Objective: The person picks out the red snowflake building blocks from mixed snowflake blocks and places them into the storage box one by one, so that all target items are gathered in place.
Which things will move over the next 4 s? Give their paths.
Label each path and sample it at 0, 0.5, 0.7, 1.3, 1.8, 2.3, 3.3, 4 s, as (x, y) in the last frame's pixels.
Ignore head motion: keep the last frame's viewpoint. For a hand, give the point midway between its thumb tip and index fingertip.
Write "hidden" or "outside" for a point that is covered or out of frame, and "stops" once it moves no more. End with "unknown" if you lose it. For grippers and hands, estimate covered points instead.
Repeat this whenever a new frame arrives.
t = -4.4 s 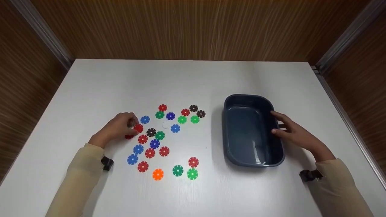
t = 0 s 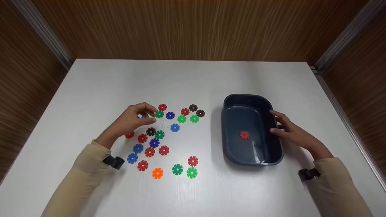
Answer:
red snowflake block: (129, 134) (129, 134) (129, 134) (129, 134) (129, 134) (128, 134) (132, 133) (161, 115)
left hand: (160, 115) (138, 127) (135, 127) (134, 131) (134, 134) (133, 134) (136, 131) (164, 110)

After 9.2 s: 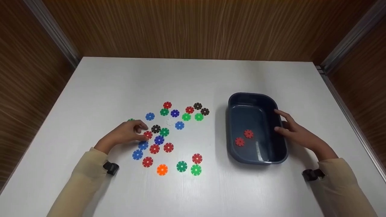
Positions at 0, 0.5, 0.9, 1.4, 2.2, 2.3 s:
red snowflake block: (148, 135) (148, 135) (147, 135) (146, 134) (167, 122) (170, 121)
left hand: (151, 133) (151, 133) (150, 134) (151, 132) (171, 119) (174, 118)

